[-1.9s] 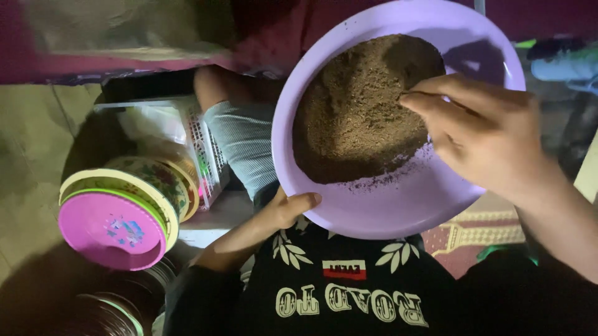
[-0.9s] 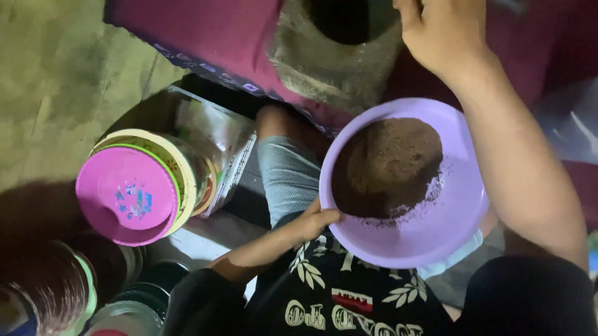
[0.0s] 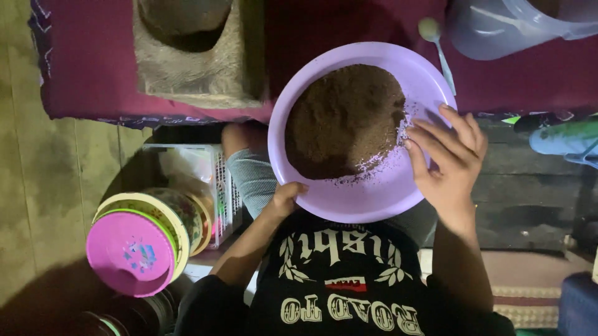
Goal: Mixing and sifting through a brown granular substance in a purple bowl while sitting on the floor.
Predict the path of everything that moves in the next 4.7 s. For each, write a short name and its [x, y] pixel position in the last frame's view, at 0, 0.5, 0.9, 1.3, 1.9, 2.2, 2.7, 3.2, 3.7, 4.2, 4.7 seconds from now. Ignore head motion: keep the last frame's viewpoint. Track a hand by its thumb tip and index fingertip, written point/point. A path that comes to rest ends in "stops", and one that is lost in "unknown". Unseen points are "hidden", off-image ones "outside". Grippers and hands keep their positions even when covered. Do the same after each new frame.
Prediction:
purple plastic bowl of brown granules: [363, 133] [370, 142] [358, 142] [363, 133] [374, 96] [373, 95] [373, 88] [375, 87] [370, 97] [382, 84] [380, 94]
left hand: [304, 194]/[308, 187] [297, 186]/[298, 186] [289, 185]/[289, 184] [281, 180]/[293, 179] [324, 159]/[317, 138] [324, 159]/[315, 137] [321, 158]/[314, 142] [317, 161]/[313, 147] [327, 154]/[316, 138] [321, 155]/[321, 151] [322, 162]/[318, 155]
right hand: [405, 139]/[404, 138] [531, 136]/[511, 75] [507, 133]/[477, 75] [522, 128]/[487, 66] [389, 163]/[406, 159] [382, 165]/[402, 170] [378, 161]/[402, 170] [382, 162]/[398, 160] [398, 162]/[408, 153] [395, 163]/[409, 163] [405, 167]/[415, 172]

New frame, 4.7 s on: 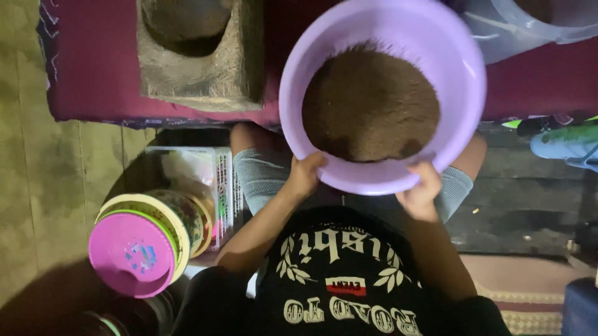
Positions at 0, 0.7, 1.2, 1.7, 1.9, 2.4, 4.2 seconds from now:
purple plastic bowl of brown granules: [382, 94] [394, 103] [418, 112] [415, 120] [411, 121] [406, 125] [396, 123]
left hand: [325, 163]/[321, 156] [335, 177]/[334, 176] [323, 170]/[324, 139] [363, 141]/[371, 129] [367, 139]/[365, 137] [370, 140]/[364, 139] [309, 86]/[301, 96]
right hand: [409, 167]/[419, 171] [403, 179]/[420, 182] [414, 188]/[442, 187] [413, 192]/[445, 188] [416, 191]/[444, 191] [410, 193]/[442, 188] [411, 199]/[441, 181]

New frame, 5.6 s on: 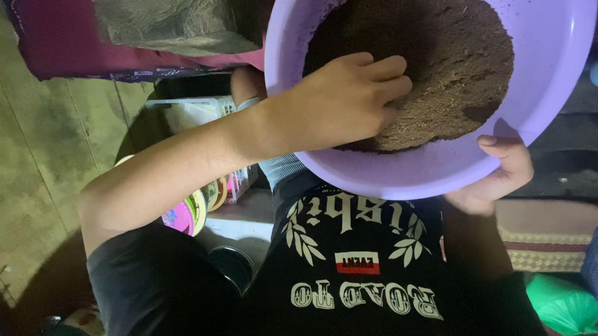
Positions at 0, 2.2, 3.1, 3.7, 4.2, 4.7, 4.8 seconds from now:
purple plastic bowl of brown granules: [425, 70] [441, 86] [505, 62] [468, 69] [447, 71] stops
left hand: [382, 110]/[379, 107] [314, 85]/[342, 59] [321, 108]/[339, 65] [458, 28]/[471, 11] [482, 1]/[469, 3] [470, 17]/[486, 6] [471, 9]/outside
right hand: [453, 145]/[481, 150] [488, 164]/[516, 159] [473, 190]/[443, 168] [463, 207]/[435, 159] [453, 199]/[438, 147] [457, 194]/[419, 173] [451, 204]/[441, 172]

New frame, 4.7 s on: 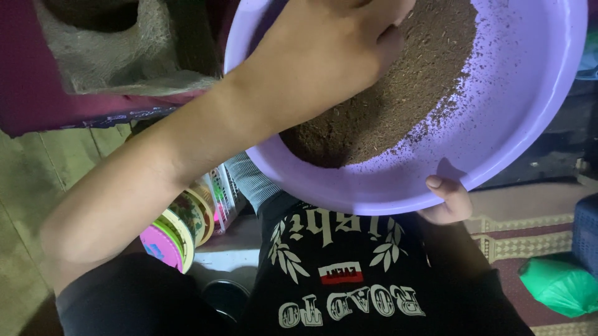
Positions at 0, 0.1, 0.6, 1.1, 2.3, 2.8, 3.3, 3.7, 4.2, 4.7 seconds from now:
purple plastic bowl of brown granules: [405, 73] [400, 73] [394, 74] [380, 76] [371, 76] [372, 79] [384, 80] [380, 73] [383, 68] [374, 70]
left hand: [387, 28]/[396, 18] [388, 21]/[402, 9] [389, 21]/[404, 2] [398, 33]/[398, 37] [373, 39]/[379, 34] [377, 33]/[393, 25] [308, 32]/[319, 28] [285, 59]/[274, 55] [282, 69]/[271, 69] [295, 74]/[290, 72]
right hand: [433, 186]/[396, 171] [429, 197]/[415, 167] [432, 192]/[402, 154] [423, 192]/[398, 139] [415, 191]/[391, 151] [419, 188]/[415, 175] [419, 189]/[406, 157] [392, 187]/[419, 172] [404, 187]/[419, 167] [420, 177]/[398, 146]

